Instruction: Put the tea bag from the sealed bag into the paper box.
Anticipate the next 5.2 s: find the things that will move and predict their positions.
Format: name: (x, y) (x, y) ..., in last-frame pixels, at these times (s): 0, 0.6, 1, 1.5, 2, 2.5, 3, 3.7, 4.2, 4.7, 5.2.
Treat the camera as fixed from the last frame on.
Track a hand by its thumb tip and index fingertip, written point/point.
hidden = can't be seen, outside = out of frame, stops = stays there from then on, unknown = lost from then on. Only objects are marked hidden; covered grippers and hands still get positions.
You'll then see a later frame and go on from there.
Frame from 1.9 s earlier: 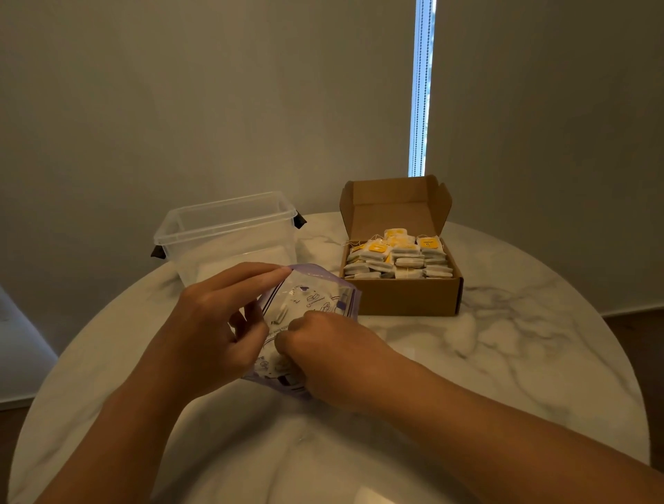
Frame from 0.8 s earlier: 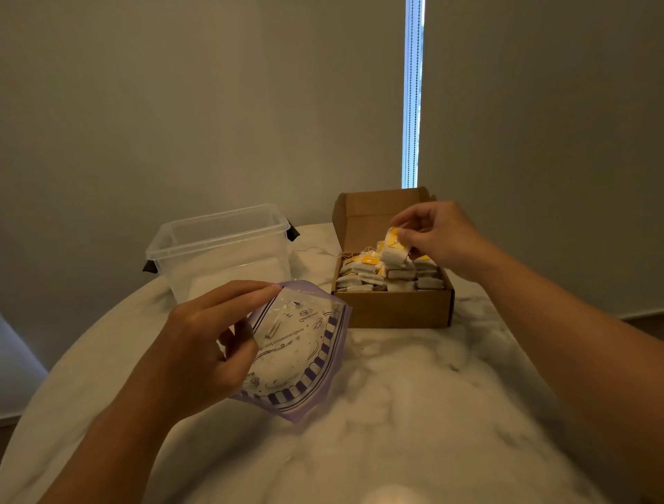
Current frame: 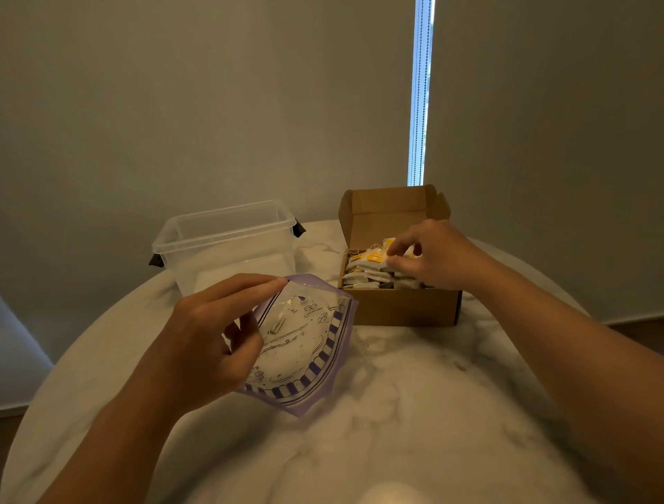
white tea bag with yellow tag: hidden hidden hidden hidden hidden hidden (261, 362) (355, 358) (413, 245) (410, 258) (413, 257)
left hand: (276, 329)/(290, 288) (273, 327)/(287, 283) (274, 325)/(284, 281) (265, 322)/(288, 278) (263, 322)/(288, 282) (264, 322)/(289, 282) (261, 320)/(288, 282) (276, 328)/(287, 281) stops
right hand: (386, 256)/(384, 252) (388, 265)/(383, 255) (319, 319)/(315, 314) (279, 340)/(272, 328) (253, 315)/(261, 308) (262, 326)/(269, 313) (262, 335)/(265, 337) (355, 332)/(338, 328) (408, 228)/(400, 221) (404, 252)/(397, 249) (411, 264)/(405, 262)

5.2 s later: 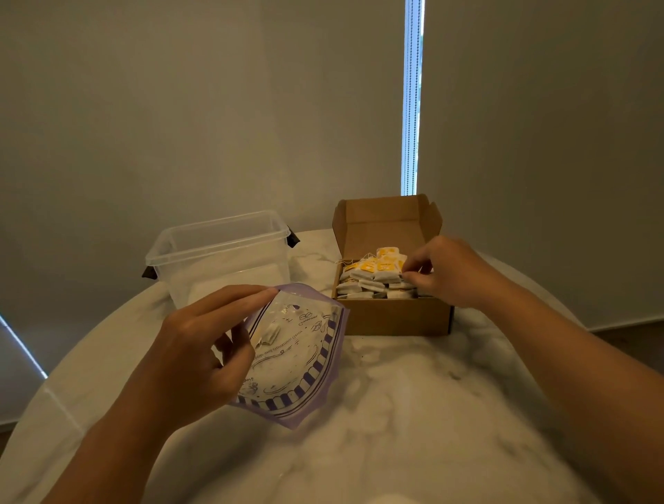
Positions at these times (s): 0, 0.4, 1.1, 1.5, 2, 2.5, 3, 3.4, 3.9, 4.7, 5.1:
clear zip bag with purple trim: (287, 350) (288, 349) (289, 327) (285, 328) (288, 330) (286, 330) (283, 346) (286, 349) (285, 349) (283, 347) (277, 331)
white tea bag with yellow tag: hidden hidden hidden hidden (262, 372) (266, 378) (350, 326) (393, 246) (390, 261) stops
left hand: (264, 341)/(278, 294) (261, 337)/(276, 293) (258, 333)/(279, 288) (249, 331)/(276, 287) (255, 336)/(282, 291) (257, 336)/(277, 291) (265, 339)/(279, 294) (263, 340)/(277, 294) (264, 338)/(276, 294) (259, 334)/(272, 289) (258, 327)/(270, 279)
right hand: (404, 273)/(398, 272) (404, 274)/(397, 267) (261, 373)/(255, 355) (247, 371)/(247, 351) (257, 363)/(268, 347) (273, 379)/(265, 361) (354, 319)/(335, 306) (396, 242)/(394, 225) (389, 261)/(385, 249) (378, 265)/(377, 260) (271, 357)/(267, 341)

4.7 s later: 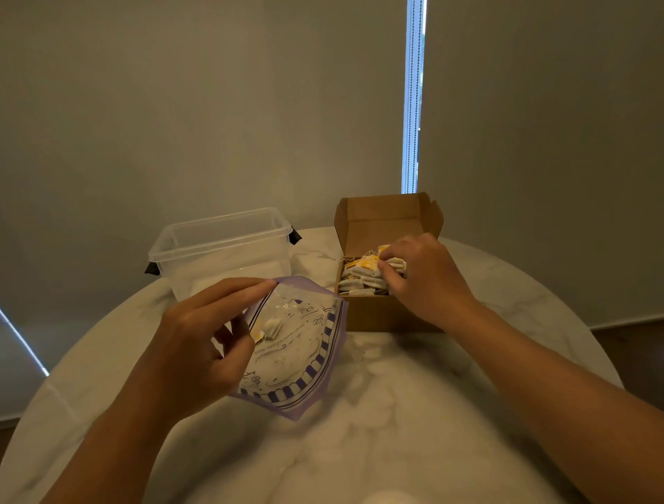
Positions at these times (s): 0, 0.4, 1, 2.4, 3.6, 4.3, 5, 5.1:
clear zip bag with purple trim: (287, 342) (282, 326) (293, 325) (299, 331) (295, 343) (292, 343) stops
white tea bag with yellow tag: hidden hidden hidden hidden (397, 241) (390, 257) stops
left hand: (264, 329)/(276, 284) (263, 322)/(274, 275) (258, 323)/(284, 283) (269, 330)/(291, 290) (274, 332)/(285, 288) (270, 329)/(281, 284) (275, 330)/(282, 288) (276, 331)/(281, 290)
right hand: (380, 262)/(379, 257) (275, 352)/(271, 336) (271, 367)/(268, 338) (245, 354)/(264, 317) (404, 238)/(398, 220) (388, 253)/(386, 246) (314, 357)/(307, 352) (296, 368)/(287, 351)

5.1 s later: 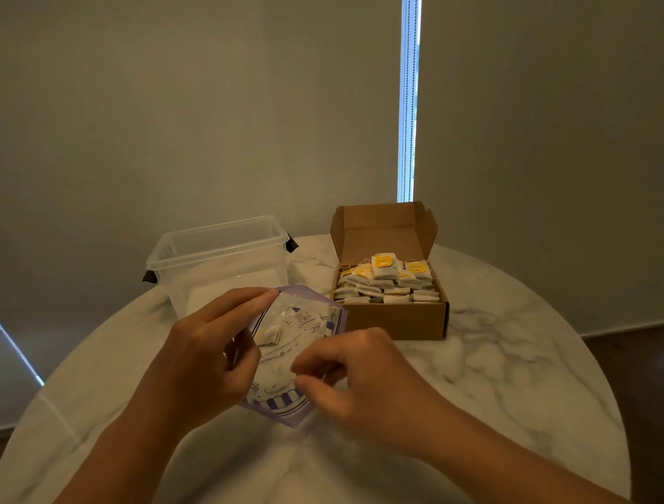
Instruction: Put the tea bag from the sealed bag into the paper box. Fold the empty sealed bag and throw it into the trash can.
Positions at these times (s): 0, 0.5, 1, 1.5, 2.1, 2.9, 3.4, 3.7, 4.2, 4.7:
clear zip bag with purple trim: (285, 348) (291, 336) (291, 342) (296, 343) (293, 350) (281, 344) (268, 340) (271, 343) (287, 357) (259, 358)
white tea bag with yellow tag: (270, 336) hidden hidden hidden (375, 308) (387, 265) stops
left hand: (271, 339)/(277, 299) (263, 339)/(285, 300) (256, 340)/(285, 300) (263, 344)/(285, 302) (266, 351)/(282, 303) (251, 333)/(265, 285) (238, 326)/(250, 280) (248, 332)/(258, 284) (266, 377)/(280, 328) (200, 434)/(218, 392)
right hand: (291, 376)/(281, 359) (272, 359)/(268, 346) (255, 339)/(256, 328) (275, 363)/(270, 338) (368, 297)/(369, 284) (377, 257)/(382, 252) (379, 259)/(378, 259) (342, 302)/(339, 298) (338, 332)/(333, 318) (335, 346)/(324, 331)

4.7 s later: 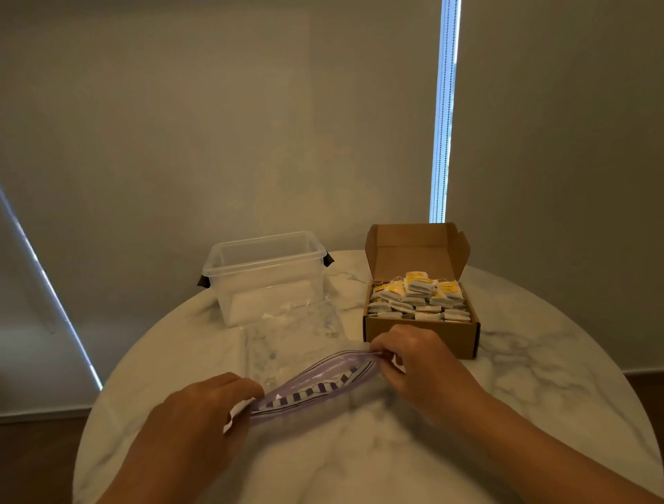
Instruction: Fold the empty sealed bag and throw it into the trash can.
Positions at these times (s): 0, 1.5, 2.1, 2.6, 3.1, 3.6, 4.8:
clear zip bag with purple trim: (301, 362) (293, 409) (301, 407) (297, 401) (294, 411) (295, 419) (288, 436)
left hand: (249, 423)/(265, 388) (306, 439)/(294, 372) (275, 359)/(281, 326) (283, 388)/(287, 347) (282, 379)/(285, 341) (286, 382)/(290, 339) (277, 450)/(285, 386)
right hand: (369, 356)/(358, 341) (306, 427)/(297, 373) (308, 350)/(300, 326) (307, 376)/(302, 342) (292, 375)/(291, 338) (285, 382)/(289, 337) outside/(298, 418)

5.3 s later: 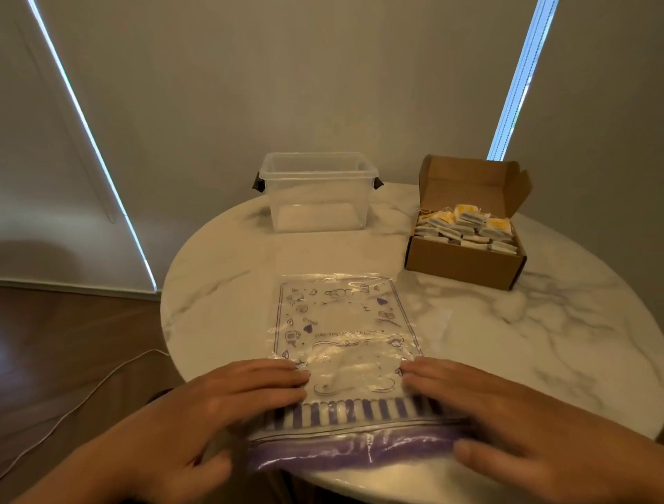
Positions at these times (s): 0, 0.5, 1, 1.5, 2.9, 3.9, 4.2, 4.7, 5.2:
clear zip bag with purple trim: (348, 353) (350, 367) (345, 335) (339, 318) (350, 316) (347, 354) (337, 375) (341, 432) (336, 360)
left hand: (246, 442)/(309, 388) (274, 391)/(302, 383) (287, 327)/(287, 316) (283, 309)/(276, 329) (354, 334)/(357, 286) (297, 362)/(335, 344) (256, 396)/(316, 368) (266, 469)/(304, 433) (290, 361)/(285, 363)

